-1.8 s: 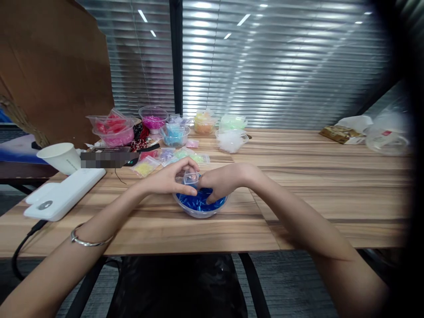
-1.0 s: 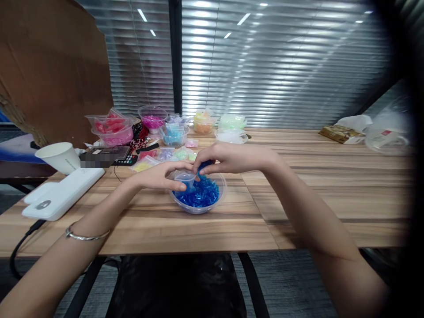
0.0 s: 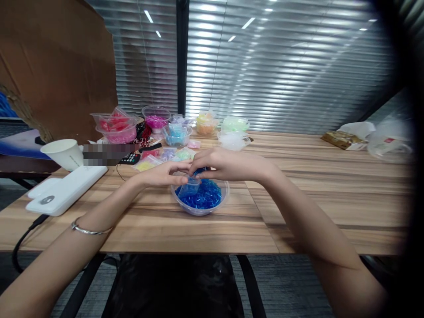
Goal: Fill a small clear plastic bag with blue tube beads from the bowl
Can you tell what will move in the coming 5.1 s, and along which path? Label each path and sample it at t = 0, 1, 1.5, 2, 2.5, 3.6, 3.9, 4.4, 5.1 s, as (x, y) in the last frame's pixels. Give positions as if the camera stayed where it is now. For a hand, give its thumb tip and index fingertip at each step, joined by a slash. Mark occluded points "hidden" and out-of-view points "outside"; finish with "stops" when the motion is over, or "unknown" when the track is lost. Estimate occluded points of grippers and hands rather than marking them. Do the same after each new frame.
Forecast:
small clear plastic bag: (190, 185) (192, 185) (193, 184) (192, 185) (189, 184) (192, 186) (190, 183) (189, 172) (193, 179)
left hand: (189, 184)/(201, 174) (193, 184)/(200, 175) (193, 185)/(201, 172) (190, 193)/(201, 173) (194, 192)/(200, 181) (188, 190)/(202, 173) (190, 184)/(200, 172) (192, 175)/(195, 162) (192, 185)/(200, 167)
right hand: (199, 177)/(190, 181) (201, 169)/(188, 177) (208, 173)/(194, 183) (199, 178)/(194, 186) (199, 175)/(196, 185) (200, 174)/(195, 183) (196, 169)/(186, 176) (206, 208)/(190, 204) (206, 175)/(198, 177)

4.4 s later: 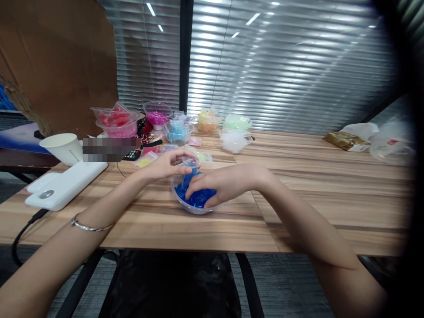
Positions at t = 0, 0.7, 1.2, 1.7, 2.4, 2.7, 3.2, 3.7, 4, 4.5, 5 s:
small clear plastic bag: (191, 170) (194, 176) (196, 179) (196, 179) (193, 178) (193, 178) (193, 181) (195, 182) (195, 183) (195, 183) (192, 180)
left hand: (194, 172)/(196, 159) (193, 182)/(201, 165) (194, 188)/(204, 166) (195, 188)/(204, 169) (193, 185)/(202, 169) (193, 185)/(201, 170) (192, 186)/(203, 169) (194, 190)/(206, 169) (194, 188)/(206, 168) (194, 190)/(206, 171) (194, 184)/(200, 170)
right hand: (207, 206)/(191, 201) (208, 173)/(200, 174) (200, 172)/(191, 172) (203, 168)/(191, 176) (211, 180)/(203, 190) (212, 198)/(200, 200) (206, 170)/(197, 172) (203, 168)/(191, 174) (208, 166)/(195, 175) (207, 169)/(191, 179) (210, 171)/(201, 185)

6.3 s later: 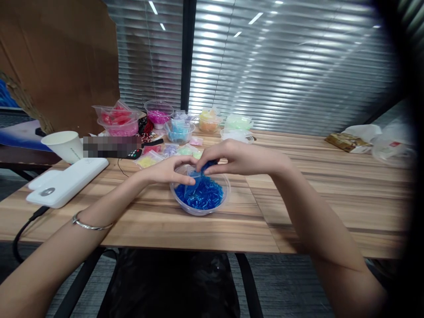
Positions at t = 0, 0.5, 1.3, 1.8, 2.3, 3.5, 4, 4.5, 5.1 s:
right hand: (206, 175)/(196, 174) (198, 172)/(188, 170) (203, 168)/(188, 170) (207, 165)/(196, 170) unknown

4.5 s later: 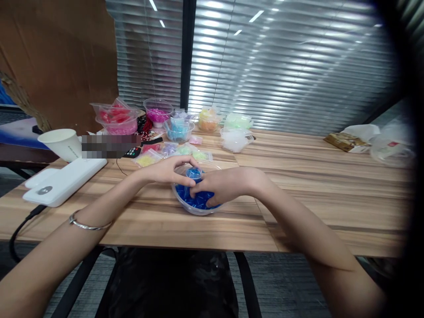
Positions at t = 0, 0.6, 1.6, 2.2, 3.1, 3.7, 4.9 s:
right hand: (209, 203)/(194, 201) (211, 183)/(203, 185) (201, 171)/(189, 179) (215, 185)/(208, 195) (208, 182)/(199, 185) (198, 172)/(183, 174) (213, 204)/(201, 200)

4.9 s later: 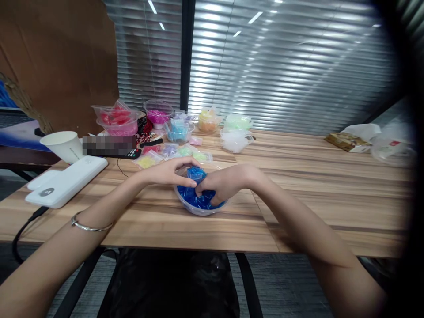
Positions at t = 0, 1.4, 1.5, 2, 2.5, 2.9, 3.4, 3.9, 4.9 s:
right hand: (213, 204)/(201, 200) (198, 173)/(189, 172) (199, 172)/(190, 171) (209, 169)/(206, 176) (211, 202)/(203, 199) (211, 182)/(205, 186) (201, 172)/(191, 174) (204, 164)/(192, 171) (250, 186)/(248, 192)

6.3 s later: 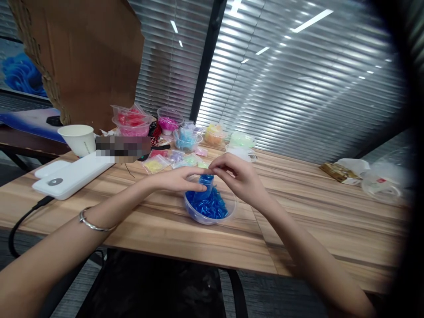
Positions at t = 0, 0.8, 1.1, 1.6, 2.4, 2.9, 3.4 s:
left hand: (207, 190)/(216, 174) (205, 192)/(214, 169) (205, 193)/(214, 169) (203, 199)/(214, 175) stops
right hand: (217, 170)/(211, 172) (216, 188)/(202, 180) (228, 181)/(209, 176) (217, 191)/(201, 183) (208, 199)/(195, 178) (214, 207)/(200, 182) (216, 198)/(200, 180)

